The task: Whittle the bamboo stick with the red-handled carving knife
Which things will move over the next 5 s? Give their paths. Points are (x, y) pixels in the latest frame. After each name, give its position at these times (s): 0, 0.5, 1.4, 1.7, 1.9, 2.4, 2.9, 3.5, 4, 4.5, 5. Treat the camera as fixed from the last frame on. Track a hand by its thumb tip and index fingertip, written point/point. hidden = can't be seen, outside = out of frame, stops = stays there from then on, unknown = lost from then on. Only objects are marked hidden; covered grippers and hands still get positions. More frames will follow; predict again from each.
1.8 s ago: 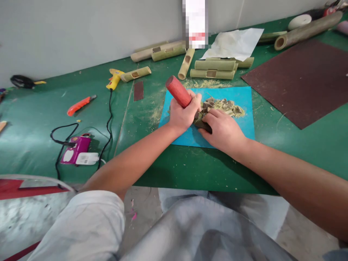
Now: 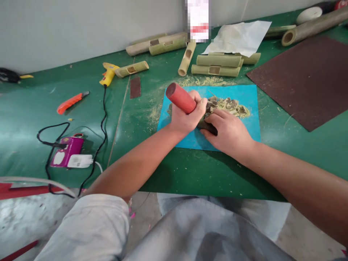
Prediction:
red-handled carving knife: (183, 100) (180, 98) (188, 97) (179, 92) (184, 96) (184, 98) (184, 99) (184, 97) (195, 103) (167, 82) (176, 91)
thin dark green bamboo stick: (204, 125) (205, 125) (204, 126) (205, 123) (205, 125) (205, 124) (205, 124) (205, 125) (208, 126) (203, 126) (195, 132)
left hand: (210, 95)/(199, 112) (205, 95)/(196, 114) (213, 97)/(198, 113) (206, 94)/(196, 113) (211, 93)/(200, 111) (210, 95)/(200, 111) (212, 96)/(201, 113) (211, 94)/(200, 112) (213, 103)/(196, 118) (199, 76)/(189, 103) (212, 93)/(201, 105)
right hand: (205, 130)/(206, 129) (205, 130)/(207, 130) (202, 130)/(206, 129) (205, 130)/(209, 130) (205, 129)/(208, 129) (205, 130)/(207, 129) (205, 131)/(208, 131) (206, 131)/(209, 131) (205, 130)/(209, 131) (206, 131)/(208, 129) (217, 131)/(210, 126)

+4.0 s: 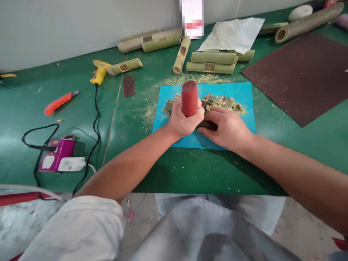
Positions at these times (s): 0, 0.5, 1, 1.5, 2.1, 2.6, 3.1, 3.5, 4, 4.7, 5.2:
red-handled carving knife: (190, 101) (160, 79) (170, 88) (170, 127) (169, 135) (169, 133) (168, 136) (162, 138) (152, 140) (167, 132) (168, 135)
thin dark green bamboo stick: (204, 124) (199, 124) (192, 131) (197, 132) (199, 132) (199, 132) (198, 133) (194, 133) (189, 134) (196, 133) (197, 132)
left hand: (208, 100)/(191, 115) (193, 72)/(184, 100) (207, 90)/(196, 102) (191, 132)/(192, 123) (194, 141)/(195, 134) (192, 140)/(194, 134) (192, 136)/(194, 134) (187, 136)/(189, 137) (184, 135)/(179, 138) (185, 142)/(191, 127) (188, 139)/(193, 132)
right hand: (202, 128)/(205, 129) (202, 129)/(204, 127) (213, 128)/(206, 123) (202, 135)/(201, 130) (201, 134)/(199, 129) stops

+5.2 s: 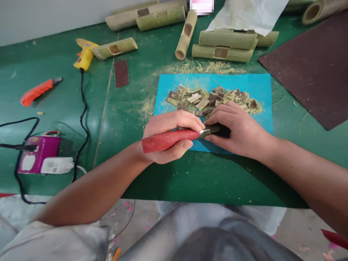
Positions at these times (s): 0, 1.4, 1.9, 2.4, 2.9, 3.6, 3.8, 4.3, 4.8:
red-handled carving knife: (173, 138) (173, 142) (174, 140) (173, 142) (174, 146) (174, 143) (174, 143) (168, 130) (169, 132)
left hand: (198, 145)/(203, 136) (200, 145)/(204, 138) (207, 146)/(205, 137) (203, 144)/(207, 139) (203, 145)/(206, 138) (203, 147)/(206, 137) (204, 149)/(207, 137) (196, 134)/(198, 131) (197, 136)/(198, 133)

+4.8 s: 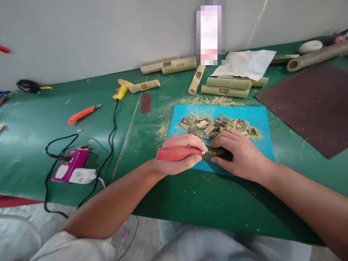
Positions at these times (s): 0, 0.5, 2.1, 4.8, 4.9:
red-handled carving knife: (181, 153) (183, 152) (212, 140) hidden hidden
thin dark green bamboo stick: (207, 154) (210, 154) (213, 166) stops
left hand: (203, 158)/(205, 154) (205, 157)/(206, 154) (97, 171)/(70, 178) unknown

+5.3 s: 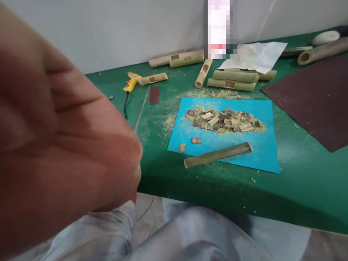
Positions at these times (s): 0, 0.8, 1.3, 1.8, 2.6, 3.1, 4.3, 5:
red-handled carving knife: hidden (207, 115) (179, 113) (184, 125) (191, 140) (194, 140) (194, 138) (189, 141)
thin dark green bamboo stick: (219, 155) (219, 155) (213, 157) (209, 148) (212, 146) (215, 145) (218, 145) (215, 145)

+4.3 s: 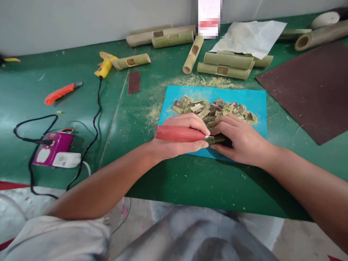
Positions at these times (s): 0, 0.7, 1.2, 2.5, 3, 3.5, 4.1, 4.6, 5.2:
red-handled carving knife: (182, 134) (177, 137) (166, 131) (181, 132) (167, 133) (165, 126) (164, 125) (163, 126) (164, 130)
thin dark green bamboo stick: (209, 141) (206, 140) (199, 141) (209, 139) (201, 140) stops
left hand: (208, 144)/(207, 139) (198, 137)/(200, 140) (194, 132)/(195, 137) (204, 138)/(208, 138) (196, 135)/(193, 140) (196, 130)/(193, 137) (196, 127)/(193, 135) (195, 128)/(194, 136) (196, 130)/(197, 135)

